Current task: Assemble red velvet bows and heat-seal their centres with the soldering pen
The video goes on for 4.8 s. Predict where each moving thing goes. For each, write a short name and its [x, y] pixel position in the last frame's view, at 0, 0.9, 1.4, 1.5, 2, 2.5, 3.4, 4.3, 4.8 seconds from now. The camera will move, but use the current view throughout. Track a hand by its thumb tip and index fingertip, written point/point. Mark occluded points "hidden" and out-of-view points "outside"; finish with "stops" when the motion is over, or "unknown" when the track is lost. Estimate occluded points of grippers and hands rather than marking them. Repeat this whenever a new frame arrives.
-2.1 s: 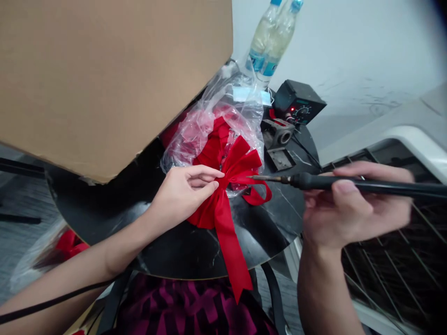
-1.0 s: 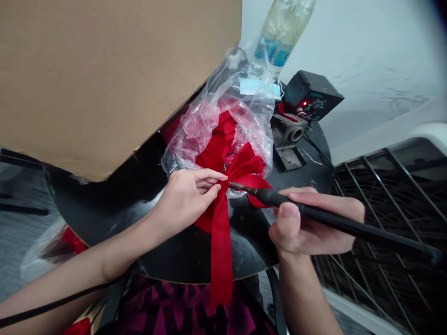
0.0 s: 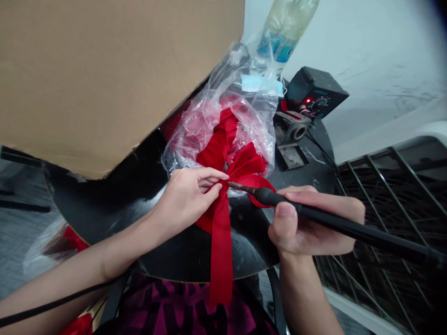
black soldering pen: [316, 215] [312, 214] [308, 212] [308, 213] [325, 219] [313, 221] [303, 219] [301, 217] [325, 210]
right hand: [275, 198]/[283, 194] [274, 197]/[279, 195] [270, 197]/[275, 195] [269, 196]/[276, 194] [287, 198]/[292, 195] [274, 199]/[276, 198] [265, 200]/[271, 199] [259, 199]/[269, 197] [288, 194]/[295, 189]

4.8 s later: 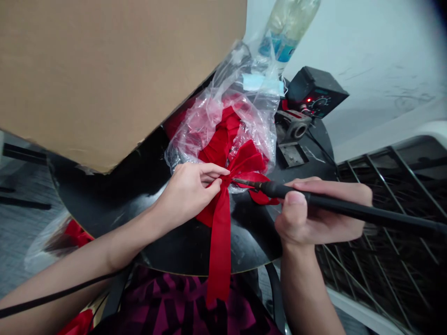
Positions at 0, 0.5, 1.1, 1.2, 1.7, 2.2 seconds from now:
black soldering pen: [325, 202] [407, 186] [350, 143] [340, 140] [317, 134] [314, 137]
red velvet bow: [226, 180] [226, 179] [227, 180] [227, 180] [229, 181] [238, 191]
left hand: [225, 182]/[231, 175] [222, 181]/[229, 174] [223, 181]/[230, 173] [223, 182]/[230, 174] [226, 181]/[231, 175] [237, 195]/[228, 179]
right hand: [289, 188]/[296, 183] [351, 161]/[362, 153] [338, 139]/[352, 137] [328, 136]/[337, 133] [302, 136]/[309, 129] [301, 138]/[306, 144]

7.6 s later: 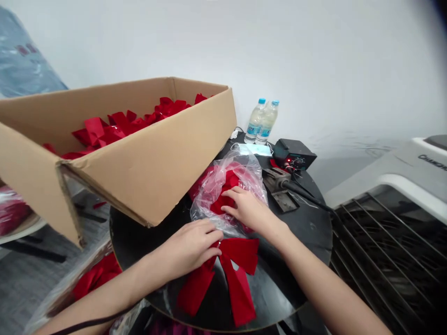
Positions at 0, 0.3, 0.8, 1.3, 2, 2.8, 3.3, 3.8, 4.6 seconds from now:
small red velvet strip: hidden hidden [228, 197] [235, 201] [229, 204] [230, 206] [226, 212] [228, 237] [212, 252]
left hand: [221, 252]/[219, 248] [221, 208]/[224, 206] [222, 202]/[225, 195] [228, 203]/[227, 194] [224, 214]/[222, 203] [223, 208]/[225, 202] [229, 215]/[231, 209] [223, 237]/[224, 245] [232, 276]/[232, 257]
right hand: [225, 207]/[221, 200] [230, 197]/[224, 197] [236, 194]/[235, 194] [240, 203]/[237, 185] [236, 210]/[236, 207] [228, 210]/[225, 199] [233, 212]/[230, 214] [235, 243]/[235, 247] [275, 295]/[277, 310]

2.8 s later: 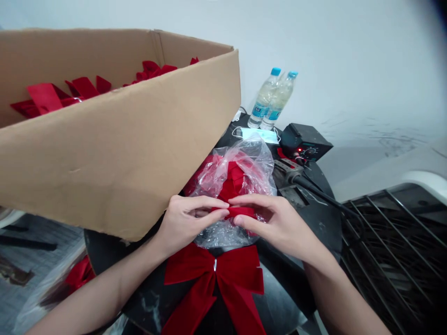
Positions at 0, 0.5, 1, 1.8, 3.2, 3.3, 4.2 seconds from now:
red velvet bow: [215, 266] [215, 266] [215, 266] [223, 277] [247, 246] [247, 247] [246, 235]
small red velvet strip: [235, 212] [229, 218] [231, 250] [212, 275] [251, 250] [252, 250] [250, 242]
left hand: [226, 214]/[228, 207] [234, 223]/[236, 215] [226, 252]/[226, 260] [239, 311]/[237, 278] [246, 238]/[252, 242] [251, 249]/[248, 249] [252, 239]/[243, 237]
right hand: [233, 218]/[229, 203] [238, 218]/[234, 221] [242, 261]/[239, 261] [294, 334]/outside [252, 263]/[254, 273] [251, 263]/[251, 272] [256, 253]/[251, 253]

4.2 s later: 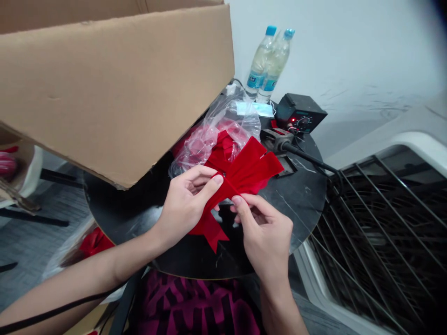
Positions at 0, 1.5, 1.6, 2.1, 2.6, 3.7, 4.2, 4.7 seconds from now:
red velvet bow: [228, 185] [241, 185] [241, 185] [243, 185] [244, 189] [242, 197] [238, 221] [227, 202]
small red velvet strip: [229, 187] [244, 186] [245, 186] [246, 186] [247, 190] [242, 201] [238, 220] [238, 200]
left hand: [230, 180]/[223, 182] [240, 172]/[238, 175] [240, 172]/[238, 174] [239, 172]/[238, 172] [243, 180]/[235, 174] [241, 204]/[235, 172] [244, 229]/[233, 228] [225, 210]/[215, 200]
right hand: [235, 197]/[232, 199] [248, 196]/[246, 207] [248, 196]/[246, 207] [246, 197]/[246, 208] [248, 200]/[251, 211] [244, 208]/[248, 216] [261, 245]/[245, 248] [277, 232]/[287, 228]

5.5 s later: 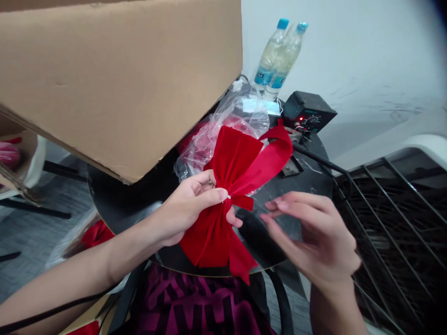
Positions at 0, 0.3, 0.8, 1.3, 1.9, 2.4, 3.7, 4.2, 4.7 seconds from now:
red velvet bow: [228, 197] [231, 199] [233, 207] [230, 209] [226, 208] [222, 211] [224, 202] [225, 201] [227, 206]
small red velvet strip: [242, 202] [239, 203] [235, 212] [230, 211] [227, 208] [223, 211] [225, 204] [227, 202] [229, 207]
left hand: [233, 192]/[225, 192] [233, 194]/[225, 198] [236, 202]/[230, 204] [238, 210]/[222, 188] [238, 211]/[219, 185] [229, 217]/[230, 189] [226, 210]/[224, 205] [229, 208]/[225, 204] [230, 207]/[227, 211]
right hand: [266, 220]/[270, 209] [253, 213]/[240, 211] [256, 227]/[243, 225] [251, 225]/[233, 219] [237, 213]/[231, 214] [229, 211]/[230, 210] [235, 214]/[233, 209] [234, 205]/[236, 204] [242, 214]/[231, 213]

